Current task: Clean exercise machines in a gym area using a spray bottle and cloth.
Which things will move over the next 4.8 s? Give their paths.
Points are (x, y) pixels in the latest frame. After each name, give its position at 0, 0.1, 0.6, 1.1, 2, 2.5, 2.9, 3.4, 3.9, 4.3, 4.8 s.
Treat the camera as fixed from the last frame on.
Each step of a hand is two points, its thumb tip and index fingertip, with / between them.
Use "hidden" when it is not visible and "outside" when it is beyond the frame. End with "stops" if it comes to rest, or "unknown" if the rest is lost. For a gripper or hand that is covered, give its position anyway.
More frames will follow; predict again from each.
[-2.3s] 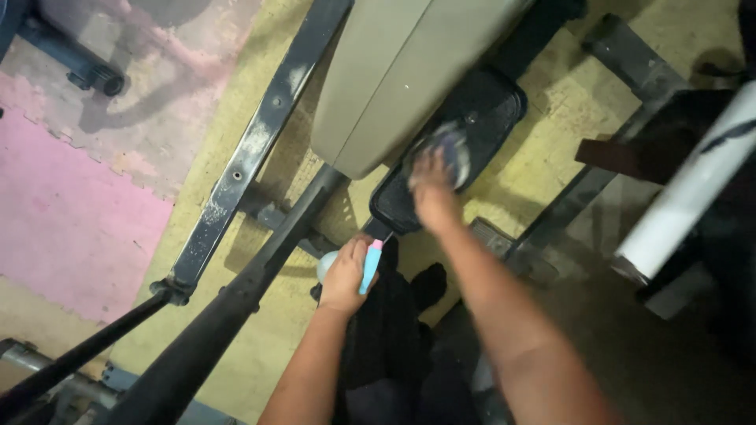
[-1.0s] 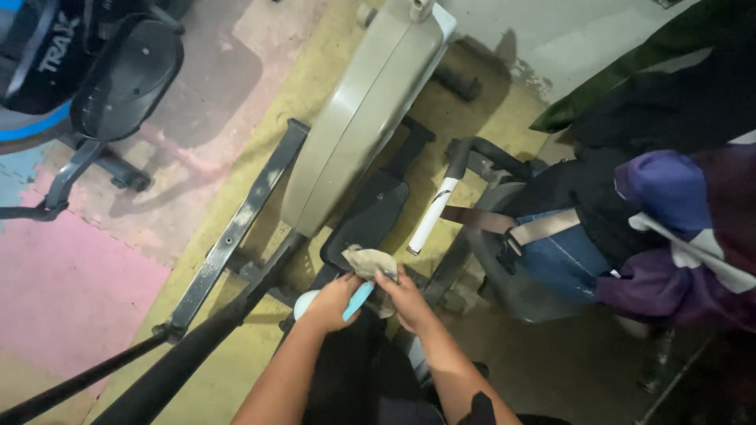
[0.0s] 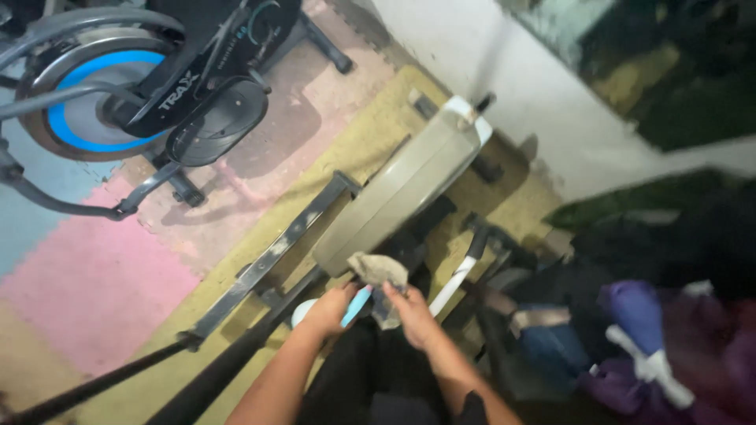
white spray bottle with blue and pink nozzle: (332, 311) (331, 307) (356, 257) (392, 243) (378, 224) (382, 205) (380, 204) (404, 190) (411, 213) (376, 245) (357, 263)
beige and purple cloth: (380, 283) (376, 278) (391, 213) (416, 194) (400, 168) (424, 119) (406, 132) (454, 159) (498, 122) (399, 185) (353, 211)
left hand: (357, 313)/(364, 292) (357, 300)/(358, 283) (375, 254)/(372, 224) (411, 234)/(403, 215) (387, 224)/(371, 198) (394, 206)/(382, 179) (391, 206)/(381, 182) (415, 191)/(409, 164) (419, 213)/(408, 188) (381, 242)/(365, 222) (362, 256)/(345, 242)
right hand: (388, 285)/(378, 287) (383, 278)/(370, 275) (403, 205)/(388, 214) (420, 193)/(413, 199) (406, 193)/(393, 176) (433, 135)/(428, 114) (405, 153)/(398, 131) (463, 166)/(456, 153) (475, 139)/(478, 122) (405, 206)/(389, 185) (366, 226)/(345, 223)

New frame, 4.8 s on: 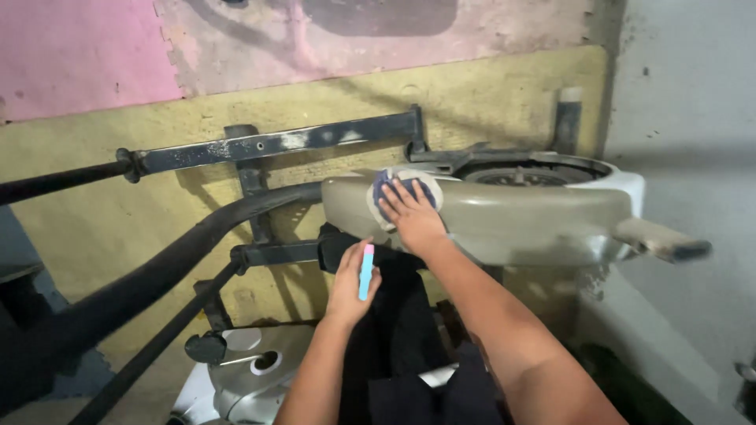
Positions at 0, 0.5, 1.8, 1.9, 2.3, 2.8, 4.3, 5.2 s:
white spray bottle with blue and pink nozzle: (364, 275) (320, 262) (363, 356) (361, 356) (356, 389) outside outside outside
beige and purple cloth: (402, 194) (354, 205) (474, 226) (429, 253) (393, 333) outside hidden outside
left hand: (375, 270)/(369, 238) (333, 256)/(319, 224) (386, 358)/(378, 320) (384, 357)/(374, 321) (375, 391)/(369, 360) outside outside outside
right hand: (402, 221)/(383, 198) (356, 235)/(345, 219) (478, 232)/(474, 230) (438, 257)/(439, 252) (407, 348)/(392, 337) outside unknown

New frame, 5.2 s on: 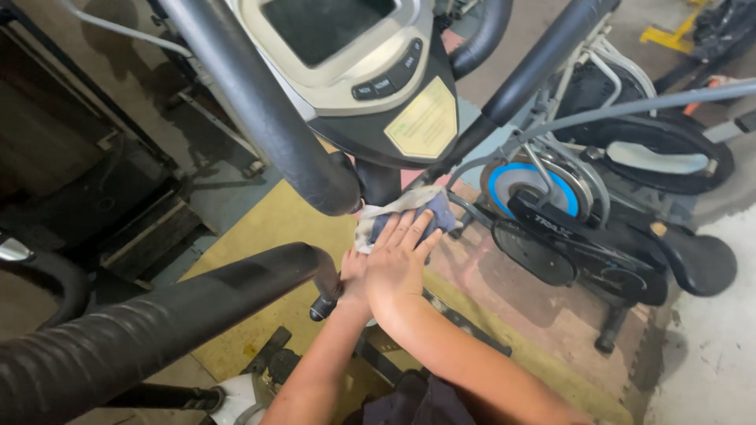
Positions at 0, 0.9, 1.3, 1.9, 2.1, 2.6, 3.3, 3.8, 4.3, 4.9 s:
white spray bottle with blue and pink nozzle: (371, 319) (387, 289) (353, 367) (349, 343) (346, 343) (346, 345) (345, 351) (344, 354) (344, 389) (342, 374)
beige and purple cloth: (404, 217) (399, 194) (385, 244) (362, 280) (367, 277) (362, 248) (203, 375) (314, 256) (338, 279) (70, 330)
left hand: (396, 267)/(386, 232) (396, 289)/(380, 256) (359, 358)/(350, 335) (359, 339)/(346, 313) (355, 336)/(342, 316) (353, 340)/(342, 320) (356, 336)/(338, 317) (355, 343)/(341, 320) (357, 326)/(330, 287) (354, 338)/(336, 296)
right hand: (376, 251)/(401, 214) (377, 236)/(400, 202) (382, 272)/(371, 246) (329, 280)/(312, 267) (336, 281)/(323, 268) (347, 281)/(332, 269) outside/(126, 327) (277, 275)/(294, 238) (322, 297)/(346, 250) (116, 389)/outside

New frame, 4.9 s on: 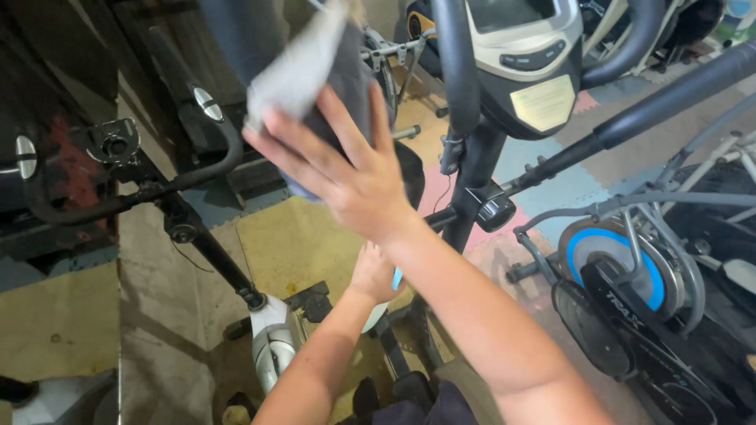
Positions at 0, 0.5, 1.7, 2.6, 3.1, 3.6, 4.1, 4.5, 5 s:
white spray bottle with blue and pink nozzle: (383, 301) (380, 310) (483, 139) (483, 143) (481, 142) (482, 139) (514, 167) (545, 214) (555, 164)
beige and purple cloth: (313, 100) (403, 241) (517, 16) outside outside (568, 18) (562, 150) (634, 163) outside
left hand: (404, 280)/(404, 238) (403, 285)/(402, 245) (501, 115)/(512, 87) (496, 130)/(507, 101) (490, 129)/(505, 101) (498, 136)/(506, 97) (538, 159)/(532, 109) (576, 195)/(566, 158) (593, 138)/(576, 92)
right hand: (305, 156)/(254, 131) (403, 266)/(385, 243) (506, 107)/(487, 49) outside (477, 52)/outside (546, 32)/(566, 3) (557, 171)/(572, 127) (673, 152)/(637, 139) outside

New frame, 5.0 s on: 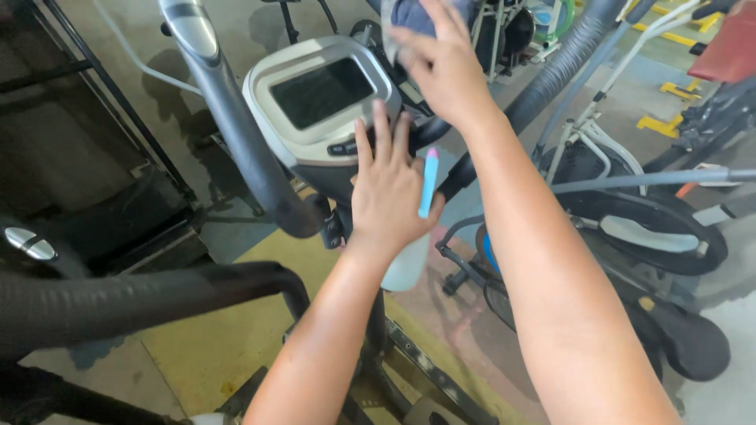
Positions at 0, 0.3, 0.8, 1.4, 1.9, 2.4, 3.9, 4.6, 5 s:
white spray bottle with blue and pink nozzle: (413, 230) (416, 225) (414, 221) (423, 221) (419, 228) (411, 252) (391, 312) stops
beige and purple cloth: (423, 21) (414, 37) (444, 99) hidden hidden (489, 160) (479, 156) (490, 131) (411, 236)
left hand: (436, 200)/(409, 159) (436, 202)/(411, 162) (429, 194)/(410, 151) (434, 190)/(406, 172) (429, 208)/(405, 167) (437, 235)/(432, 201) (407, 294)/(409, 279) (410, 296)/(408, 279) (408, 302)/(408, 278)
right hand: (410, 52)/(396, 24) (414, 75)/(395, 45) (423, 122)/(454, 93) (397, 160)/(394, 144) (387, 190)/(391, 175) (483, 191)/(482, 148) (465, 172)/(452, 157) (479, 171)/(474, 134) (411, 270)/(400, 244)

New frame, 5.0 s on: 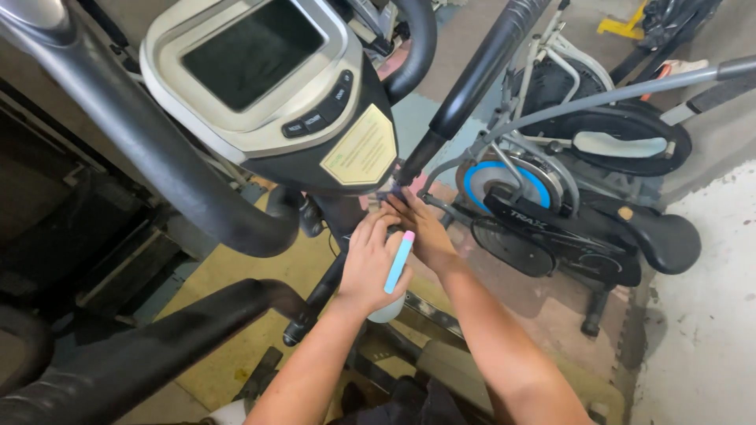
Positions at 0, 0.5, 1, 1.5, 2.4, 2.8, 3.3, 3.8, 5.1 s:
white spray bottle with blue and pink nozzle: (391, 283) (392, 285) (380, 293) (353, 299) (355, 309) (355, 314) (353, 313) (351, 313) (400, 287)
beige and purple cloth: (393, 192) (404, 227) (415, 261) (377, 193) (342, 204) (314, 216) (358, 237) (355, 218) (455, 184)
left hand: (406, 266)/(402, 241) (409, 269)/(404, 244) (398, 278)/(396, 259) (362, 277)/(345, 253) (367, 283)/(348, 260) (369, 290)/(351, 262) (366, 294)/(350, 262) (362, 295)/(345, 269) (416, 262)/(412, 233)
right hand: (400, 228)/(384, 203) (379, 217)/(370, 207) (410, 227)/(401, 220) (365, 220)/(363, 191) (342, 229)/(328, 213) (305, 234)/(295, 219) (354, 223)/(363, 228) (344, 239)/(346, 236) (472, 177)/(461, 165)

